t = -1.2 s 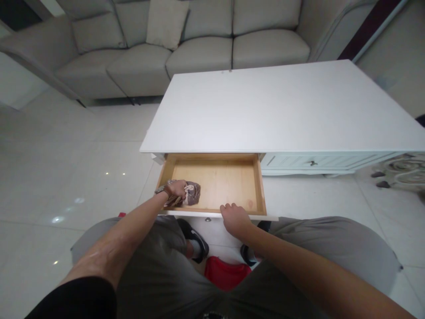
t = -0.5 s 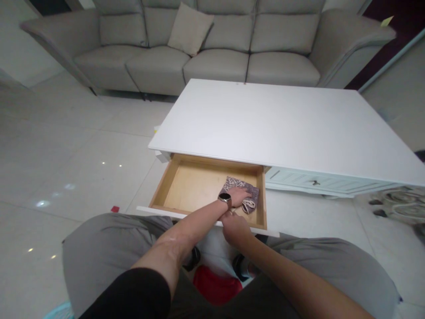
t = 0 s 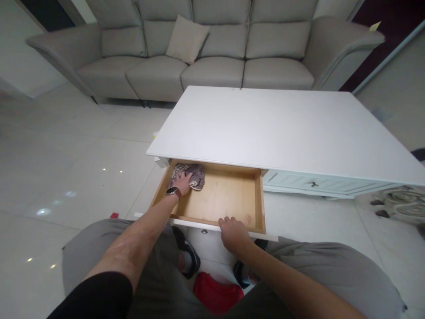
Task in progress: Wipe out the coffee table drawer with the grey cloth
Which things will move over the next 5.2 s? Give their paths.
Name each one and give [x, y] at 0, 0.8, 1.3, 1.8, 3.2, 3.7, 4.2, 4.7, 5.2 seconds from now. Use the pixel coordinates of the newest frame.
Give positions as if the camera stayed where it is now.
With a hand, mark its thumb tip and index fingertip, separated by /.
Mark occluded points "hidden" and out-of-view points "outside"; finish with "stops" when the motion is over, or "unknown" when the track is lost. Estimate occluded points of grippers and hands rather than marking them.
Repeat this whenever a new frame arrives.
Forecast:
grey patterned cloth: [189, 176] [237, 189] [223, 197] [219, 195] [245, 178] [263, 203] [261, 184] [264, 215] [260, 236]
wooden drawer with white front: [212, 198] [207, 196] stops
left hand: [190, 184]/[193, 174] [239, 210]/[245, 193] [185, 178]/[188, 177] [162, 185]/[164, 183] [237, 187]/[239, 178] [264, 212]/[272, 212] [263, 191]/[272, 190] [254, 220]/[261, 224] [254, 241]/[266, 235]
right hand: [228, 229]/[223, 227] [225, 232]/[222, 224] [223, 233]/[223, 226] [228, 208]/[225, 203] [262, 257]/[251, 238] [264, 249]/[257, 245] [266, 250]/[259, 246] [263, 249]/[257, 246] [279, 243]/[277, 238]

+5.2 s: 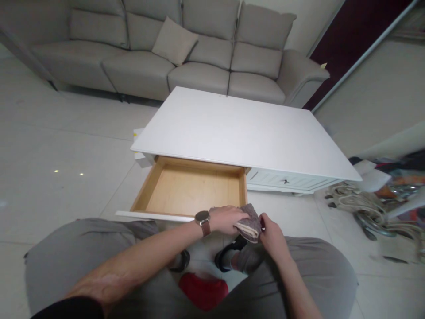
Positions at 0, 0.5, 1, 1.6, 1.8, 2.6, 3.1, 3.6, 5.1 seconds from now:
grey patterned cloth: [245, 222] [220, 217] [233, 221] [197, 216] [160, 210] [121, 165] [134, 200] [170, 208] [234, 217]
wooden drawer with white front: [194, 191] [191, 192] [193, 193] [197, 197] [201, 197] [198, 196] stops
left hand: [240, 228]/[250, 223] [217, 222]/[223, 218] [235, 229]/[237, 221] [195, 225]/[201, 217] [152, 216]/[158, 213] [120, 175]/[125, 167] [124, 209]/[129, 204] [165, 215]/[169, 207] [231, 219]/[230, 217]
right hand: [260, 230]/[258, 225] [258, 230]/[257, 221] [259, 228]/[255, 227] [257, 228]/[256, 220] [258, 228]/[255, 220] [257, 227]/[255, 221] [257, 227]/[255, 223] [259, 227]/[254, 222] [259, 227]/[254, 213]

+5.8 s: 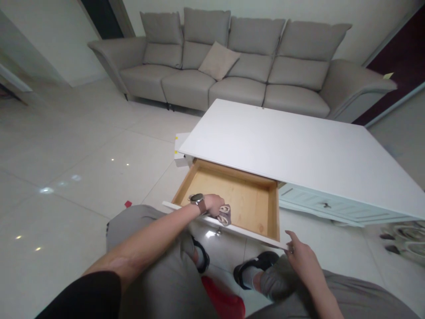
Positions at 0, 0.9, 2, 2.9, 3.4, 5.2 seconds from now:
grey patterned cloth: [221, 214] [227, 215] [200, 188] [216, 186] [215, 182] [209, 202]
left hand: [215, 217]/[219, 215] [217, 217]/[220, 214] [197, 186]/[198, 184] [215, 193]/[222, 181] [217, 187]/[220, 179] [204, 204]/[207, 200]
right hand: [291, 251]/[285, 233] [290, 251]/[284, 234] [291, 251]/[283, 234] [290, 251]/[281, 236] [288, 251]/[280, 238] [278, 247]/[279, 242]

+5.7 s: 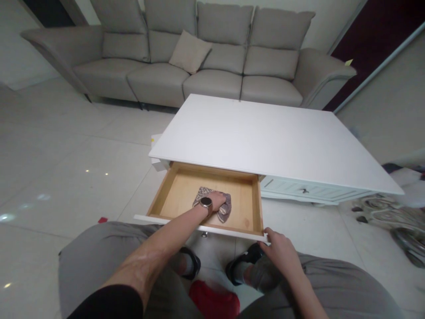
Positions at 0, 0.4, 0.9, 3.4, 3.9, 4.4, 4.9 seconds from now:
grey patterned cloth: [216, 203] [242, 208] [242, 208] [243, 207] [240, 203] [232, 186] [187, 179]
left hand: [221, 206]/[222, 205] [245, 212]/[244, 213] [246, 209]/[246, 212] [245, 207]/[250, 202] [245, 213]/[251, 211] [240, 187]/[243, 183] [193, 184]/[193, 178]

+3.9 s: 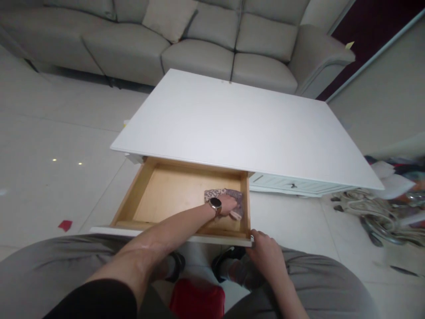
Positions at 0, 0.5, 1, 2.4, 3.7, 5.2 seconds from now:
grey patterned cloth: [227, 201] [220, 183] [167, 176] [150, 174] [223, 203] [127, 187]
wooden drawer with white front: [187, 200] [185, 199] [193, 202] [192, 195] [194, 188] [197, 188]
left hand: [232, 212]/[239, 210] [228, 185]/[232, 180] [175, 181]/[175, 174] [138, 183]/[146, 172] [229, 216]/[239, 202] [142, 199]/[132, 181]
right hand: [253, 246]/[250, 238] [252, 246]/[251, 239] [252, 247]/[250, 240] [247, 225]/[251, 219] [251, 208]/[254, 200] [245, 209]/[247, 207]

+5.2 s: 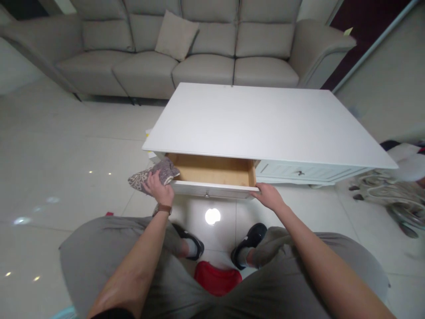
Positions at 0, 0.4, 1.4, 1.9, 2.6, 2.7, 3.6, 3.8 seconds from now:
grey patterned cloth: [155, 175] [152, 190] [178, 180] [229, 186] [260, 190] [258, 197] [141, 163] [122, 171]
left hand: [166, 185]/[158, 172] [158, 184]/[154, 178] [186, 193]/[190, 176] [240, 197]/[246, 183] [259, 212]/[259, 215] [258, 212]/[257, 214] [141, 177]/[129, 170] [127, 180]/[108, 177]
right hand: [251, 192]/[254, 191] [250, 191]/[254, 191] [249, 191]/[254, 190] [265, 194]/[259, 186] [276, 186]/[275, 185] [277, 186]/[276, 184] [253, 189]/[254, 188] [253, 185]/[254, 184]

